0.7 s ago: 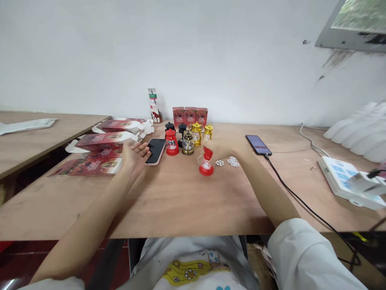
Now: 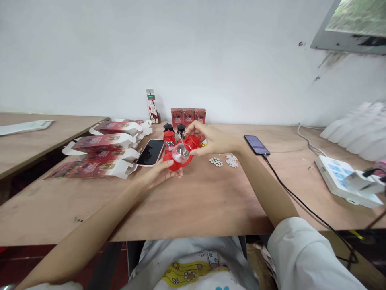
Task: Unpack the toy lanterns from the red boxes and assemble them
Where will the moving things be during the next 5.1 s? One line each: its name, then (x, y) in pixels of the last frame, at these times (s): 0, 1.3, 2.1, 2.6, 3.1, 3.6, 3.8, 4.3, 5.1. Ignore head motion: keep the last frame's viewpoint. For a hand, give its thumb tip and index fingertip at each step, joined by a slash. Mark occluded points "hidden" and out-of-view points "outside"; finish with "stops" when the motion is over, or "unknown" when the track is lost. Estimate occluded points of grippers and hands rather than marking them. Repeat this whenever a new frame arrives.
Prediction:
red toy lantern: (183, 152) (191, 161) (196, 168) (194, 166) stops
thin wire lantern handle: hidden (213, 155) (213, 159) (208, 161) (217, 151) (240, 145) (238, 147) hidden hidden
left hand: (175, 161)/(182, 161) (181, 165)/(183, 162) (187, 173)/(189, 171) (188, 174)/(192, 164) (181, 167)/(184, 170) (184, 169)/(182, 171) (184, 169)/(181, 172) (183, 167)/(182, 171) (181, 163)/(179, 173)
right hand: (190, 154)/(187, 137) (215, 149)/(215, 157) (209, 156)/(212, 157) (205, 167)/(206, 164) (218, 145)/(217, 151) (243, 142)/(242, 144) (240, 144)/(239, 145) (237, 142)/(237, 140) (201, 176)/(192, 160)

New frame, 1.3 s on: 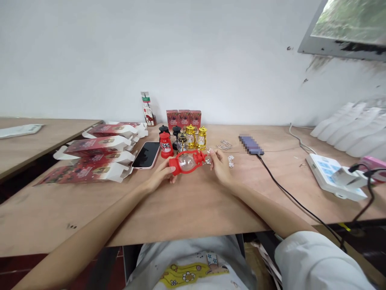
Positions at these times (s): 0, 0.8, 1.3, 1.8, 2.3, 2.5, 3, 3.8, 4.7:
red toy lantern: (186, 163) (192, 169) stops
thin wire lantern handle: (208, 155) (209, 160) (204, 162) (212, 152) (235, 146) (233, 148) hidden hidden hidden
left hand: (177, 167)/(179, 164) (183, 174)/(185, 172) (184, 175)/(188, 165) (177, 169)/(180, 171) (180, 171)/(179, 173) (180, 170)/(178, 173) (178, 169)/(178, 173) (177, 164)/(176, 175) (179, 172)/(182, 171)
right hand: (210, 150)/(211, 158) (205, 157)/(208, 158) (201, 168)/(202, 165) (213, 146)/(213, 152) (238, 142)/(237, 145) (235, 144)/(234, 145) (232, 143)/(232, 141) (197, 177)/(188, 161) (204, 169)/(192, 158)

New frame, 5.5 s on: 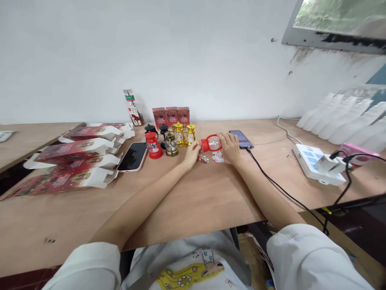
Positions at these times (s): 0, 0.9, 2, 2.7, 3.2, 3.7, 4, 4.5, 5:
red toy lantern: (213, 143) (228, 134) stops
left hand: (200, 146)/(199, 149) (203, 149)/(204, 146) (203, 147)/(204, 149) (201, 146)/(203, 148) (201, 146)/(203, 146) (203, 146)/(205, 148) (203, 154)/(205, 155) (203, 153)/(205, 151) (197, 156)/(200, 155)
right hand: (221, 142)/(216, 133) (233, 142)/(235, 131) stops

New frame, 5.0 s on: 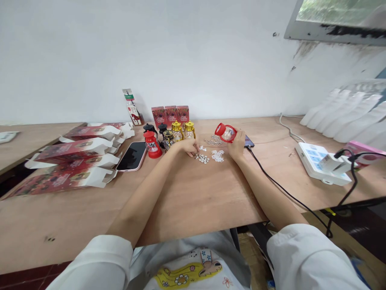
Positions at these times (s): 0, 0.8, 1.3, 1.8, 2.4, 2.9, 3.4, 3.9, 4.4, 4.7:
red toy lantern: (227, 133) (224, 134) (224, 134) (220, 134) (199, 151) (200, 150) (202, 155) (203, 153) (199, 150) (199, 150)
left hand: (196, 156)/(200, 154) (201, 149)/(202, 149) (203, 148)/(202, 153) (202, 148)/(203, 146) (192, 152)/(194, 156) (193, 157)/(194, 154) (196, 164)/(198, 152) (197, 164)/(196, 150) (192, 160)/(191, 150) (191, 161)/(191, 150)
right hand: (230, 140)/(232, 130) (229, 141)/(230, 130) (230, 142)/(230, 130) (223, 140)/(225, 129) (207, 148)/(202, 139) (207, 149)/(203, 138) (203, 155)/(201, 145) (205, 152)/(203, 143) (200, 152)/(200, 140) (201, 151)/(201, 140)

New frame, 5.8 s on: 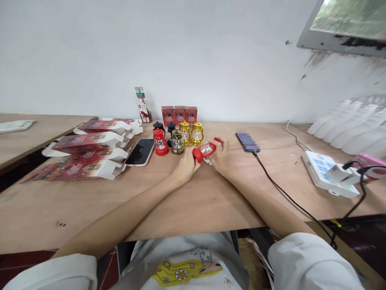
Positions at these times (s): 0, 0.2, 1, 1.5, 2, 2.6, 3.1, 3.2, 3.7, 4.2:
red toy lantern: (206, 151) (206, 150) (206, 151) (206, 152) (206, 153) (205, 152) (196, 140) (193, 139) (195, 143) (196, 143)
left hand: (196, 160)/(198, 147) (197, 160)/(198, 148) (199, 162)/(200, 151) (199, 163)/(201, 152) (198, 164)/(200, 156) (199, 163)/(199, 155) (197, 154)/(192, 153) (197, 153)/(192, 154) (199, 155)/(194, 156) (202, 157)/(196, 157)
right hand: (210, 151)/(209, 141) (210, 151)/(209, 142) (212, 153)/(208, 142) (211, 153)/(208, 142) (211, 154)/(208, 143) (210, 155)/(208, 142) (205, 155)/(204, 141) (199, 159)/(201, 142) (201, 153)/(201, 143) (204, 153)/(204, 146)

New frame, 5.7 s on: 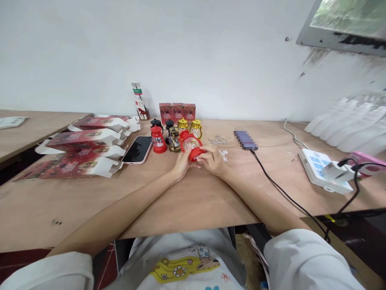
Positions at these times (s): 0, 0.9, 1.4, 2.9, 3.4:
right hand: (199, 159)/(197, 158) (220, 148)/(217, 147) (195, 157)/(196, 148) (201, 158)/(204, 153) (198, 172)/(194, 178)

